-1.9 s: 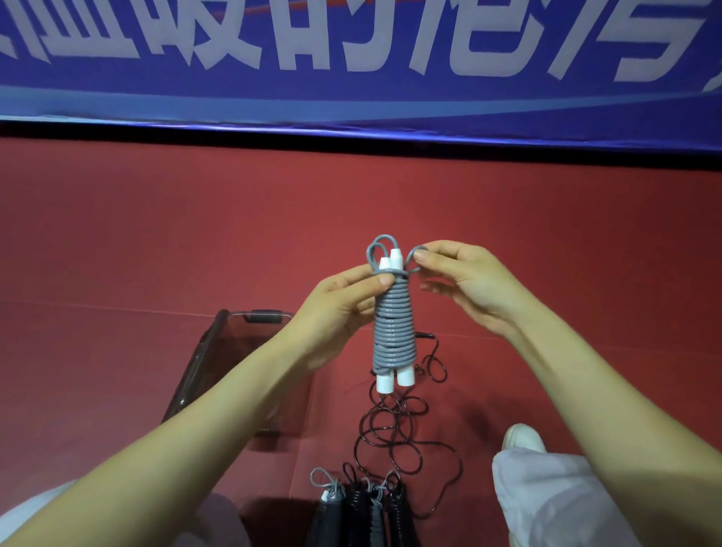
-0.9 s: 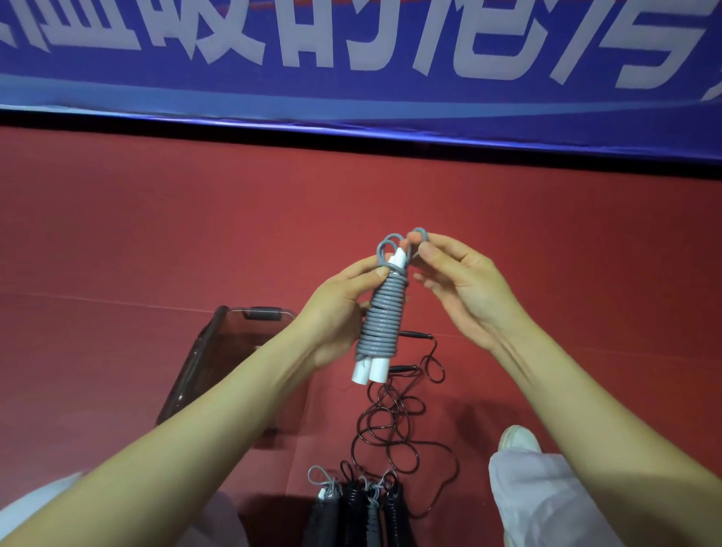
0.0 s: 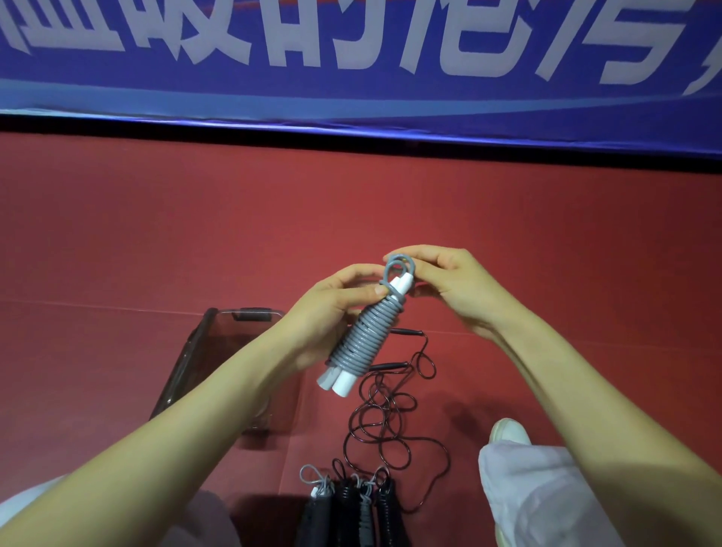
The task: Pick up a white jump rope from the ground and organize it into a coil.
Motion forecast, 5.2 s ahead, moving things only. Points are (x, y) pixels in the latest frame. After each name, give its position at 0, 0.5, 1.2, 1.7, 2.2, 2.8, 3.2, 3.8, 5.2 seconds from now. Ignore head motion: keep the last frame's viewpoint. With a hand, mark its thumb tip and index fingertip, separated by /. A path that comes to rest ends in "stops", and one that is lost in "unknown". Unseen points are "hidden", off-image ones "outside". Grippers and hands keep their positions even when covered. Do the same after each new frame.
white-handled jump rope with grey cord: (367, 333) (361, 324) (367, 332) (370, 330) (362, 331) (356, 329) (357, 323) (359, 329) (382, 368)
left hand: (390, 294)/(397, 278) (381, 284)/(389, 271) (384, 291)/(398, 279) (395, 283)/(391, 280) (385, 279)/(390, 265) (382, 280)/(387, 256) (381, 279)/(384, 268) (384, 291)/(392, 273) (368, 361)/(372, 338)
right hand: (396, 262)/(383, 262) (404, 272)/(394, 253) (400, 276)/(384, 266) (400, 273)/(387, 264) (401, 269)/(387, 253) (382, 290)/(389, 279) (399, 274)/(398, 272) (413, 253)/(417, 259) (377, 363)/(380, 335)

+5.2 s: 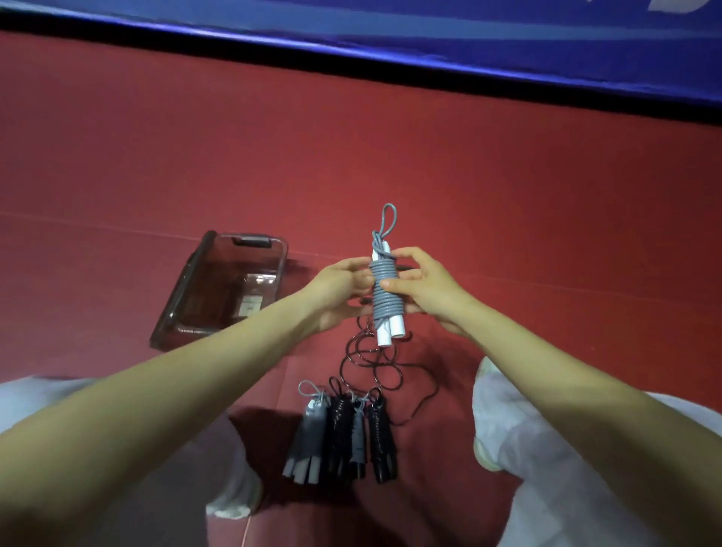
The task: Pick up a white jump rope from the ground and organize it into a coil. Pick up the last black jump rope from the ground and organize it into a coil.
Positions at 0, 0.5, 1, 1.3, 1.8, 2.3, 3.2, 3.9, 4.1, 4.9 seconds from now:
white-handled jump rope with grey cord: (386, 291) (369, 414) (362, 436) stops
black jump rope: (378, 359) (378, 359) (378, 359) (378, 359) (378, 359) (378, 359) (379, 258) (372, 262) (371, 261) hidden
left hand: (372, 284)/(378, 262) (356, 409)/(364, 397) (328, 446)/(333, 419) (332, 440)/(334, 418) (362, 335)/(360, 321) (359, 311)/(362, 306) (360, 298)/(356, 291) (359, 305)/(355, 304) (360, 305)/(355, 307) (383, 223)/(385, 221)
right hand: (382, 285)/(386, 259) (371, 424)/(372, 389) (360, 445)/(370, 424) (366, 452)/(372, 425) (401, 331)/(404, 312) (407, 321)/(402, 302) (398, 288)/(396, 284) (377, 303)/(381, 300) (371, 298)/(366, 306) (403, 207)/(397, 202)

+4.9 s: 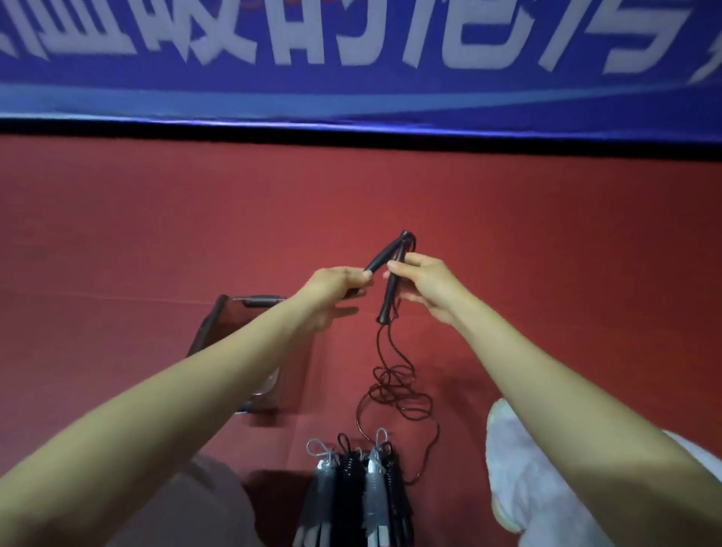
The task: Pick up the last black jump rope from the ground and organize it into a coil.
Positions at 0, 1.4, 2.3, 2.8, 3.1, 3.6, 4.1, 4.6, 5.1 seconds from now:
black jump rope: (390, 276) (394, 247) (403, 273) (402, 276) (399, 286) (397, 286) (431, 233) (423, 217) (426, 210)
left hand: (371, 279)/(373, 277) (355, 227)/(359, 217) (349, 233)/(343, 236) (357, 236)/(355, 235) (366, 232)/(368, 229) (360, 231)/(360, 225) (370, 235)/(374, 235) (380, 220)/(391, 244) (410, 241)/(416, 254)
right hand: (388, 264)/(383, 260) (384, 243)/(377, 236) (394, 275)/(377, 280) (393, 252)/(376, 289) (384, 275)/(368, 296) (384, 287)/(359, 278) (430, 243)/(428, 230) (412, 214)/(410, 201) (420, 195)/(407, 211)

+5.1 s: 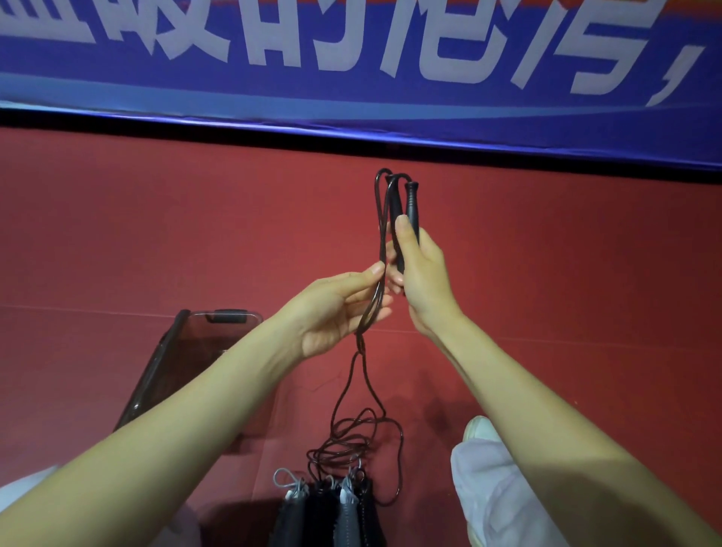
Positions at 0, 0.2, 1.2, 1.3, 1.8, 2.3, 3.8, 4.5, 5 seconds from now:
black jump rope: (403, 231) (389, 239) (366, 263) (369, 260) (355, 269) (345, 258) (372, 301) (371, 260) (368, 250)
left hand: (385, 268)/(392, 283) (385, 279)/(379, 286) (318, 221)/(315, 212) (331, 223)/(328, 215) (352, 253)/(362, 250) (342, 230)/(351, 231) (372, 299)/(366, 288) (365, 292)/(354, 292) (371, 289)/(354, 317)
right hand: (397, 218)/(382, 234) (358, 243)/(365, 243) (350, 281)/(361, 269) (351, 276)/(358, 268) (332, 296)/(331, 278) (339, 279)/(339, 293) (385, 308)/(386, 293) (367, 282)/(378, 273) (369, 240)/(372, 263)

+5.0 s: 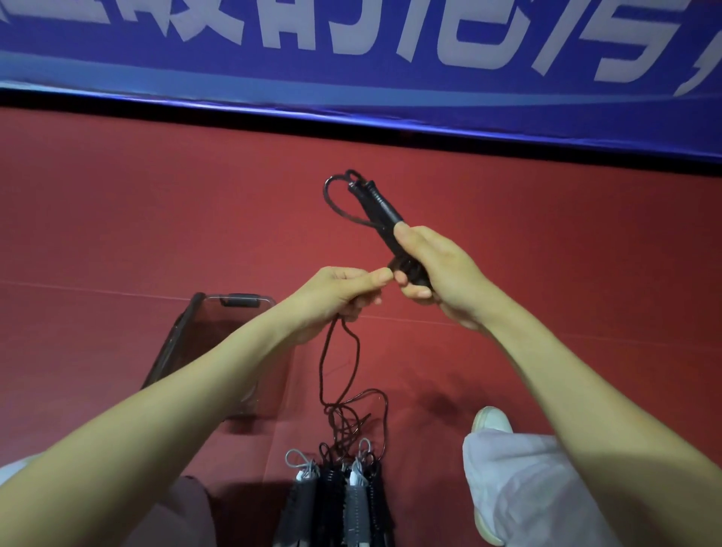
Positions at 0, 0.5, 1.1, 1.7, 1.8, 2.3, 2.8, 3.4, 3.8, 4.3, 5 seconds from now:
black jump rope: (391, 233) (354, 348) (407, 234) (393, 245) (392, 249) (368, 321) (392, 291) (396, 242) (403, 246) (399, 240) (383, 249)
left hand: (394, 273)/(375, 301) (359, 327)/(357, 320) (399, 268)/(414, 278) (401, 287)/(377, 306) (402, 292)/(377, 312) (362, 298)/(361, 293) (399, 281)/(401, 279) (377, 253)/(380, 254) (387, 262)/(388, 265) (397, 263)/(410, 261) (382, 258)/(398, 258)
right hand: (393, 223)/(395, 247) (355, 380)/(371, 345) (409, 251)/(423, 232) (400, 216)/(404, 245) (397, 228)/(404, 248) (362, 339)/(386, 308) (386, 299)/(406, 269) (390, 256)/(413, 241) (403, 261)/(418, 251) (390, 286)/(393, 272) (379, 299)/(366, 279)

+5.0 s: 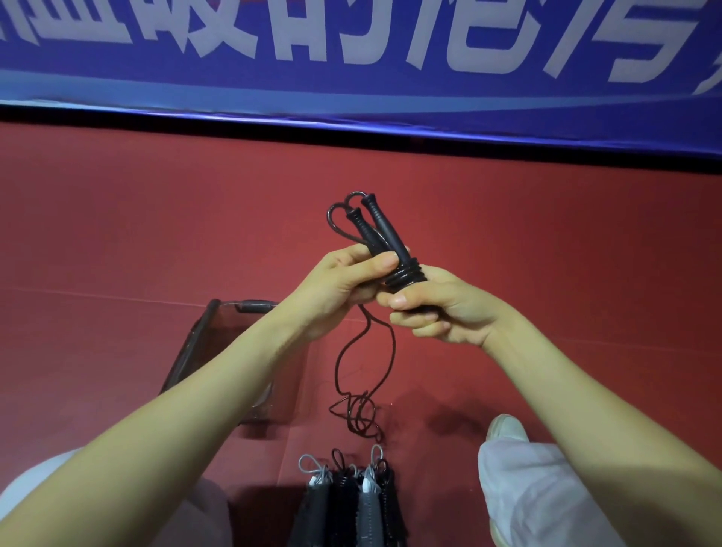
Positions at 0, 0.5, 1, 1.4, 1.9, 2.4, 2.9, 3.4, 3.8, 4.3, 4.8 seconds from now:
black jump rope: (393, 256) (390, 259) (376, 260) (387, 245) (382, 265) (413, 268) (427, 233) (396, 252) (405, 276) (400, 313) (411, 247)
left hand: (392, 265)/(408, 265) (396, 269)/(412, 259) (383, 253)/(388, 255) (378, 244)/(386, 272) (367, 287)/(356, 290) (403, 285)/(392, 310) (389, 253)/(387, 282) (390, 280)/(379, 294) (378, 293)/(375, 298) (400, 301)/(395, 301) (395, 282)/(391, 293)
right hand: (389, 305)/(376, 286) (399, 319)/(365, 299) (378, 253)/(356, 268) (389, 240)/(386, 260) (381, 258)/(372, 274) (407, 278)/(428, 266) (419, 244)/(441, 231) (387, 249)/(397, 248) (401, 258)/(387, 280) (388, 332)/(411, 306) (402, 261)/(424, 224)

